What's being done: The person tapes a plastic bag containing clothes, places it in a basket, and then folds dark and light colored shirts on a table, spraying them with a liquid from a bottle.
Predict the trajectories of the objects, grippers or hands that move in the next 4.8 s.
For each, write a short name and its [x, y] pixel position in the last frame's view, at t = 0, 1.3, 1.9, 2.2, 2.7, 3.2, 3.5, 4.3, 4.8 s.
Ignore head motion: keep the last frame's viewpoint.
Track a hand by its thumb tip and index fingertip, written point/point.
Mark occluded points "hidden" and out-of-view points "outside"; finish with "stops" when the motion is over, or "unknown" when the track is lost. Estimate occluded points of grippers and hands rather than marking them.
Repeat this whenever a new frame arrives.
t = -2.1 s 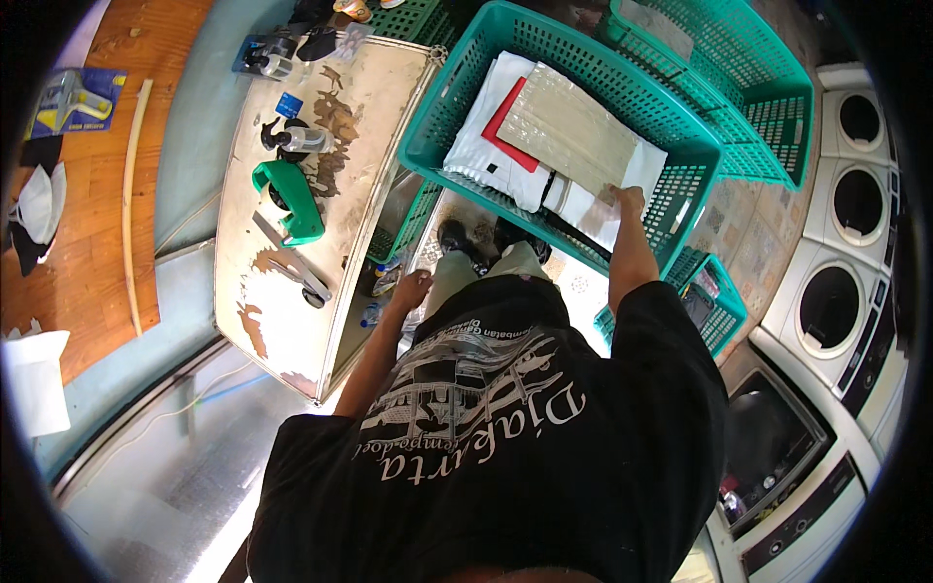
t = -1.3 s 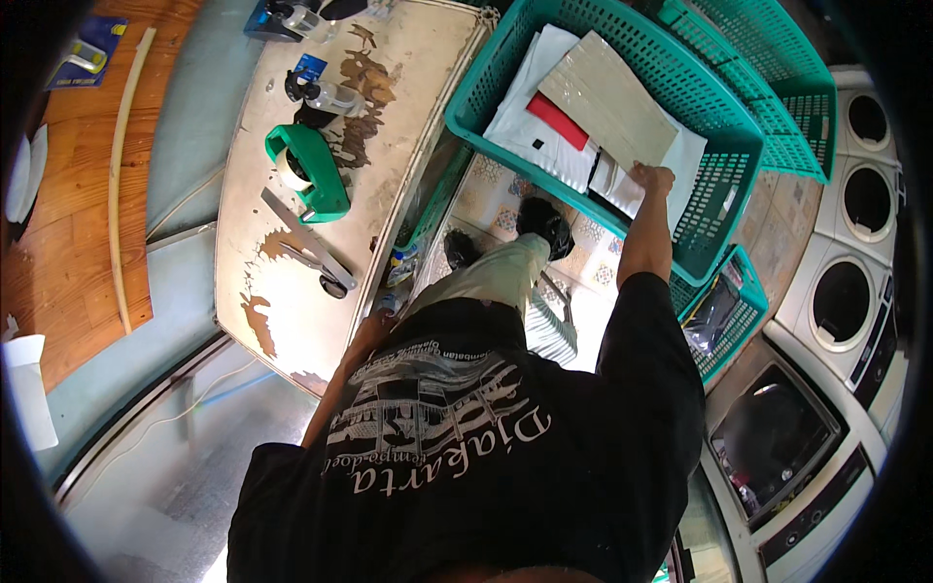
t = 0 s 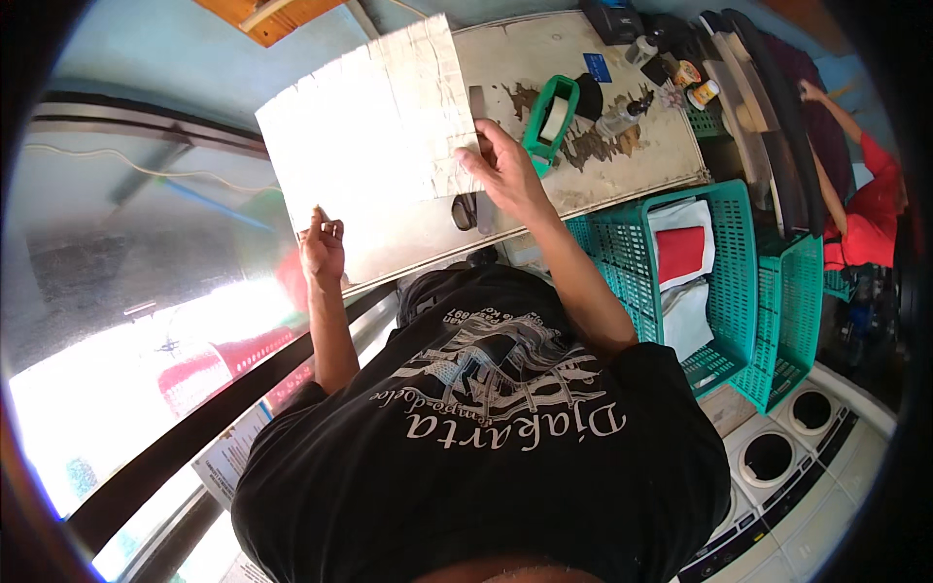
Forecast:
beige taped cardboard folding board: [372, 128] hidden [377, 167] stops
small folded red cloth: [679, 254] [679, 254] [679, 254] [679, 254] [689, 252] [694, 254] [711, 285] [718, 310] [718, 310]
folded white garment with black tag: [679, 222] [679, 222] [679, 222] [679, 222] [679, 222] [679, 222] [679, 222] [679, 222] [694, 247]
right hand: [466, 157]/[469, 137] [510, 222]/[508, 213] [671, 288]/[677, 286] [674, 266]/[691, 261] [677, 251]/[692, 244] [675, 254]/[686, 247] [686, 291]/[691, 285] [692, 242]/[704, 234] [695, 248]/[704, 235]

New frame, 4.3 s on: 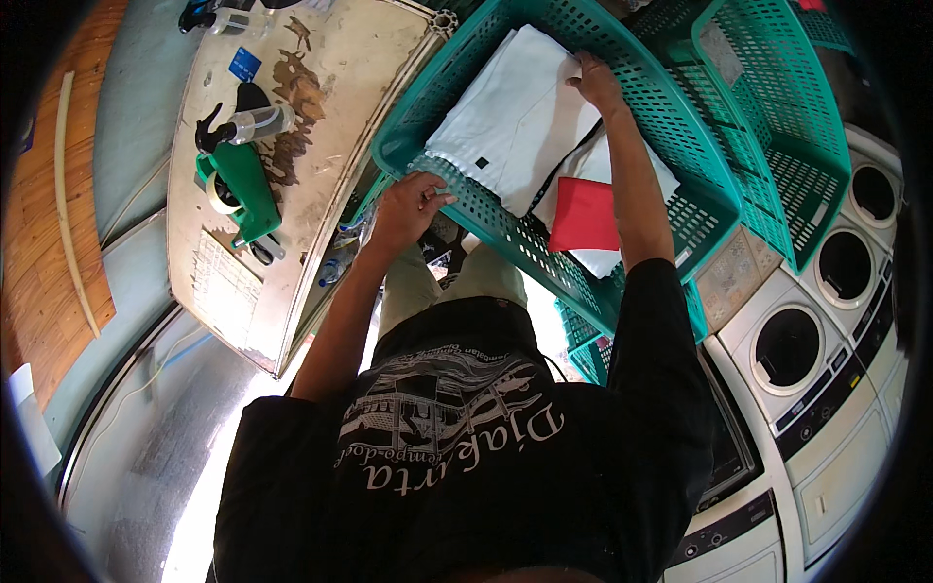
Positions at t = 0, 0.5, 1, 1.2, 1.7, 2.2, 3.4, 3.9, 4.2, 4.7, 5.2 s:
folded white garment with black tag: [513, 120] [516, 117] [514, 138] [515, 132] [526, 120] [532, 113] [642, 144] [671, 184] [665, 199] [623, 212] [616, 195]
left hand: [450, 198]/[441, 184] [442, 157]/[437, 148] [470, 141]/[462, 91] [463, 142]/[458, 116] [472, 132]/[462, 116] [473, 128]/[469, 111] [576, 187]/[565, 174] [595, 209]/[581, 197] [593, 218]/[579, 208] [578, 234]/[568, 220] [501, 168]/[491, 162]
right hand: [565, 78]/[576, 55] [568, 86]/[569, 61] [572, 149]/[565, 123] [576, 130]/[570, 105] [576, 89]/[584, 72] [590, 84]/[598, 65] [739, 174]/[743, 157] [745, 216]/[754, 197] [738, 229]/[746, 211] [662, 188]/[672, 168] [569, 149]/[571, 149]

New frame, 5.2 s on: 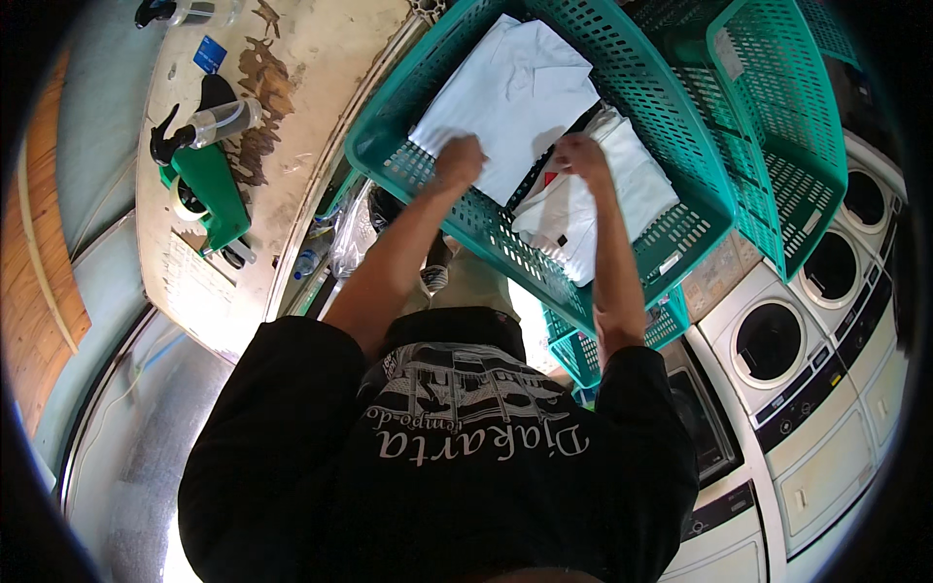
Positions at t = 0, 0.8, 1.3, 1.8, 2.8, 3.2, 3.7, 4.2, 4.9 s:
folded pale blue collared shirt: [507, 105] [508, 109] [513, 106] [513, 109] [608, 208] [656, 162] stops
folded dark T-shirt with pink collar: hidden hidden hidden hidden [505, 104] [505, 104] [500, 105] [503, 104] [460, 150]
left hand: [485, 161]/[475, 155] [436, 134]/[418, 119] [463, 115]/[439, 111] [480, 94]/[467, 71] [547, 220]/[554, 189] [440, 247]/[447, 234] [402, 229]/[413, 214] [401, 213]/[409, 202] [395, 143]/[400, 134]
right hand: [559, 142]/[560, 142] [507, 180]/[517, 191] [538, 139]/[532, 145] [544, 131]/[551, 126] [633, 248]/[649, 245] [559, 67]/[570, 46] [560, 75]/[570, 50] [550, 76]/[565, 47] [512, 163]/[500, 129]

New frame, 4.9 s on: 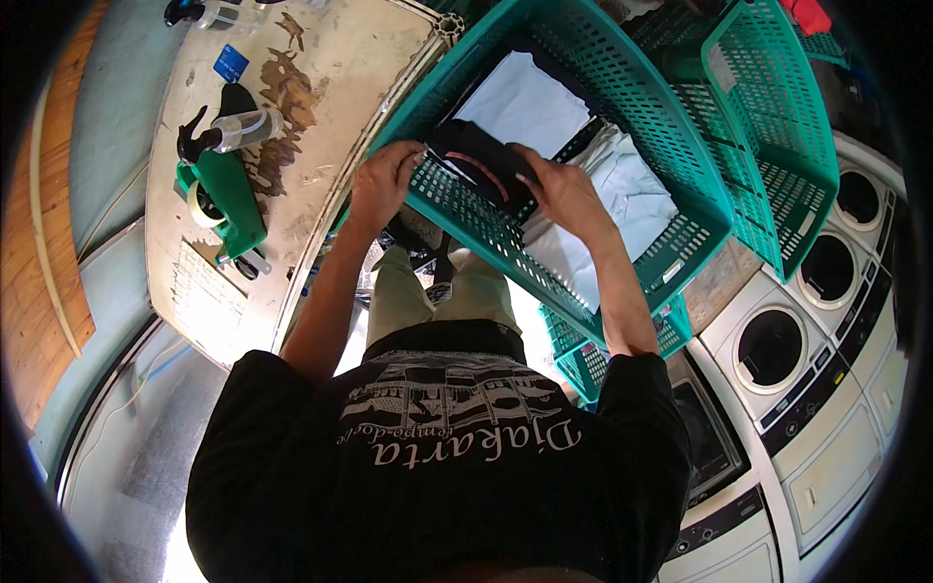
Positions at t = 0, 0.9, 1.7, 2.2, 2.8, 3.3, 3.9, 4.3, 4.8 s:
folded dark T-shirt with pink collar: [481, 163] [633, 204] [614, 227] [634, 195] stops
folded lavender-white garment: [522, 102] [522, 102] [522, 102] [525, 118] [515, 118] [507, 134] [491, 181] [484, 190] [503, 134]
left hand: [416, 157]/[420, 149] [548, 168]/[563, 100] [555, 252]/[546, 235] [502, 198]/[491, 188] [501, 100]/[509, 53] [481, 130]/[493, 108] [444, 183]/[455, 171] [437, 193]/[453, 180] [494, 104]/[488, 72]
right hand: [526, 177]/[516, 145] [690, 249]/[700, 207] [656, 198]/[671, 179] [547, 115]/[569, 83] [543, 121]/[558, 94] [535, 168]/[535, 147] [521, 220]/[516, 202] [519, 225]/[512, 207] [534, 138]/[545, 101]

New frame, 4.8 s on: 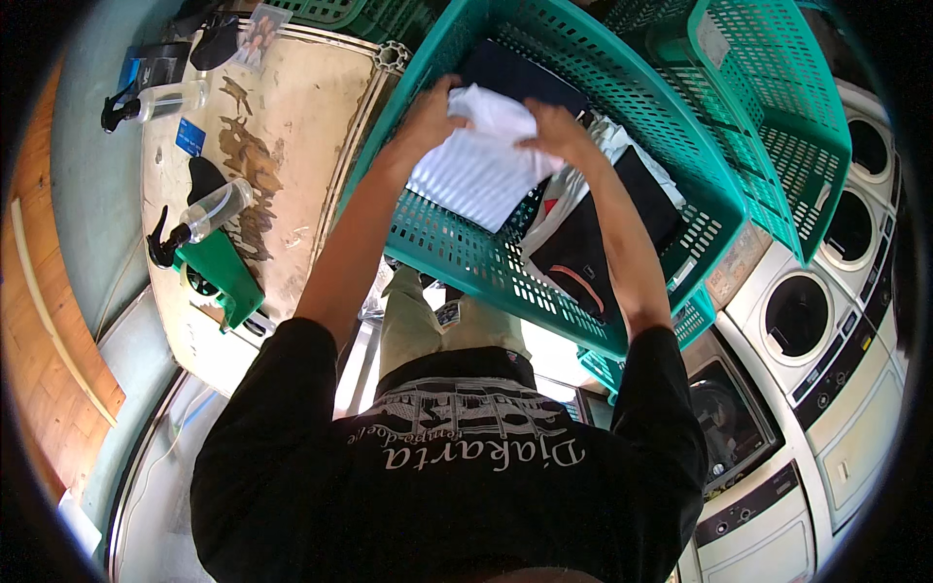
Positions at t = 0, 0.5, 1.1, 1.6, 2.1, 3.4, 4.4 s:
beige taped cardboard folding board: [223, 347] [223, 347] [223, 347] [223, 347] [252, 332] [237, 292] [238, 377]
folded dark T-shirt with pink collar: [601, 240] [606, 234] [612, 245] [629, 339] [365, 532] [214, 446] [211, 444]
left hand: [467, 122]/[456, 87] [436, 193]/[431, 170] [417, 259]/[419, 244] [264, 343]/[250, 338] [260, 340]/[231, 346] [250, 376]/[252, 371] [247, 371]/[248, 371]
right hand: [519, 149]/[525, 105] [641, 182]/[651, 163] [651, 207]/[658, 185] [696, 300]/[714, 252] outside [258, 313]/[264, 297] [266, 321]/[269, 294]

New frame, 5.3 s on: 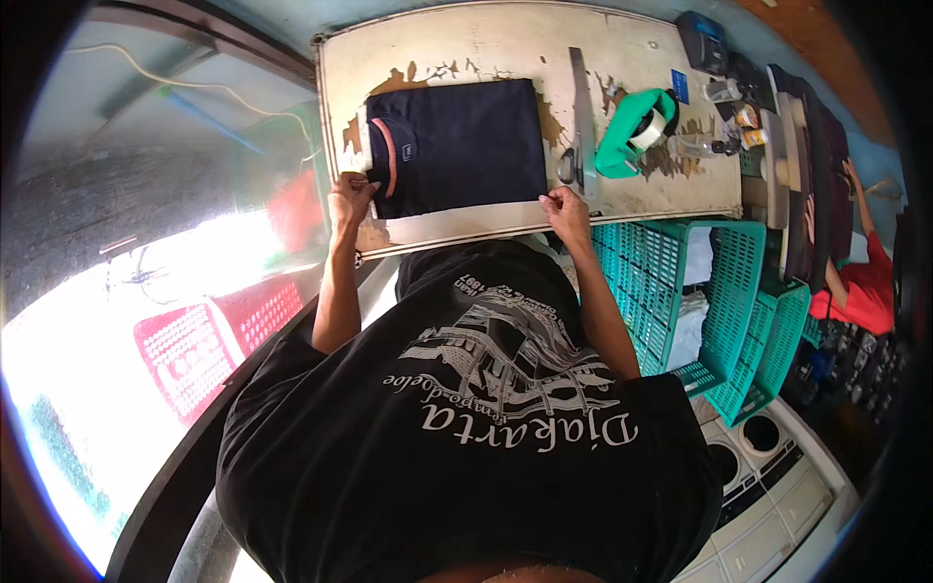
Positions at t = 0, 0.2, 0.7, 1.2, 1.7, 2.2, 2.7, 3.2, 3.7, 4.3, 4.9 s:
beige taped cardboard folding board: [364, 146] [370, 145] [368, 155] [367, 164] [365, 173] [435, 222] stops
left hand: [380, 182]/[363, 176] [367, 159]/[354, 156] [370, 117]/[372, 114] [394, 99]/[383, 86] [388, 124]/[379, 109] [409, 200]/[390, 196] [406, 183]/[392, 183] [409, 177]/[395, 182] [411, 167]/[393, 166] [417, 179]/[397, 183] [420, 178]/[404, 185]
right hand: [543, 198]/[553, 199] [546, 200]/[556, 200] [538, 184]/[548, 178] [537, 186]/[560, 177] [534, 172]/[553, 163] [525, 108]/[540, 106] [517, 178]/[532, 173] [504, 175]/[514, 171] [505, 168]/[526, 161] [506, 162]/[530, 168] [498, 165]/[498, 167]

